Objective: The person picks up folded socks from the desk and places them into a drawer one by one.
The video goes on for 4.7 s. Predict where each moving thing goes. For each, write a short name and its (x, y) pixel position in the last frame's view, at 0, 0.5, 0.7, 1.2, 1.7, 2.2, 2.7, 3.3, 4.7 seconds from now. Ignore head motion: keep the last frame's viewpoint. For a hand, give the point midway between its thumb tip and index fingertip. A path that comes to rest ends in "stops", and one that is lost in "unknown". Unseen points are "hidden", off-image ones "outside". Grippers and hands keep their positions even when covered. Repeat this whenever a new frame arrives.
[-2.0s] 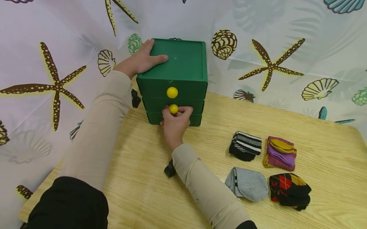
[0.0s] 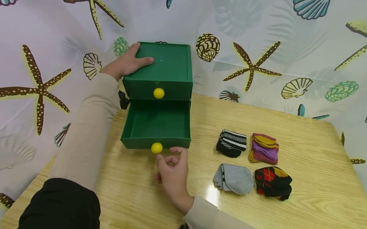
black, red and yellow argyle socks: (273, 182) (273, 182) (273, 182) (273, 184) (272, 188) (274, 188) (281, 175) (261, 149) (153, 122)
right hand: (156, 148) (197, 153) (222, 153) (254, 169) (252, 173) (253, 170) (263, 163) (244, 143) (145, 114)

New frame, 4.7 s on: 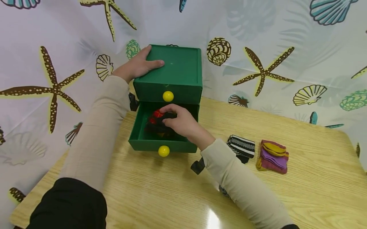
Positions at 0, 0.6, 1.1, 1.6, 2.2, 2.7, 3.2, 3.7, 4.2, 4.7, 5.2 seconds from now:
black, red and yellow argyle socks: (161, 124) (158, 128) (154, 128) stops
purple, maroon and yellow socks: (274, 156) (274, 156) (274, 156) (274, 156) (274, 156) (275, 157) (276, 163) (281, 159) (261, 133) (192, 121) (179, 121)
right hand: (154, 116) (160, 117) (155, 120) (189, 114) (258, 131) (259, 149) (260, 156) (265, 146) (247, 123) (187, 113) (172, 113)

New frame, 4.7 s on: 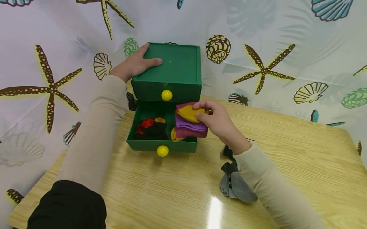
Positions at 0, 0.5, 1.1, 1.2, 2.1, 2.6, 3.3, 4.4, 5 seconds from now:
green drawer with yellow knob: (163, 130) (163, 130) (163, 130) (163, 130) (163, 130) (163, 130) (164, 130) (165, 126) (165, 120)
purple, maroon and yellow socks: (190, 121) (177, 121) (173, 124) (173, 124) (179, 127) stops
right hand: (186, 112) (170, 112) (170, 126) (170, 127) (166, 136) (170, 135) (154, 147) (155, 137) (157, 127)

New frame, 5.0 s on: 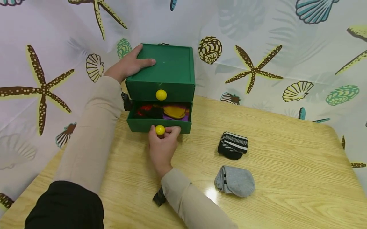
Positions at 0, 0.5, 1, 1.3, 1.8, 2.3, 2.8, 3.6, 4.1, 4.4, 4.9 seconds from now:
green drawer with yellow knob: (160, 120) (162, 114) (163, 111) stops
green drawer with yellow knob: hidden hidden (164, 122) (164, 122) (164, 122) (164, 122) (164, 122) (164, 122) (163, 129) (163, 133) (163, 138)
right hand: (151, 126) (153, 117) (155, 112) (155, 110) (155, 111) (161, 122) (156, 122) (157, 122) (157, 131) (156, 138) (156, 145)

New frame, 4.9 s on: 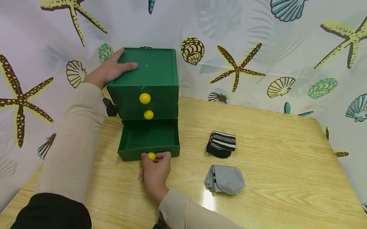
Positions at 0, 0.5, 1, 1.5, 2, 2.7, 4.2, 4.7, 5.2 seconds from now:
gray folded socks: (225, 179) (225, 179) (225, 179) (225, 179) (224, 180) (218, 168) (161, 134) (144, 142) (142, 143)
right hand: (143, 149) (144, 153) (159, 169) (217, 159) (209, 175) (208, 158) (156, 129) (139, 133) (141, 134)

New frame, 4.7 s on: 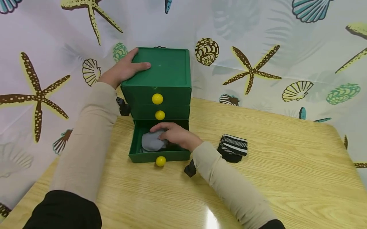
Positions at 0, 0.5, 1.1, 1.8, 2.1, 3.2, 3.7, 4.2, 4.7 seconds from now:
black and white striped socks: (233, 147) (233, 147) (233, 147) (233, 147) (233, 147) (228, 145) (220, 138) (187, 133) (169, 139)
right hand: (150, 133) (152, 133) (149, 135) (193, 128) (219, 131) (215, 133) (208, 128) (179, 125) (161, 130)

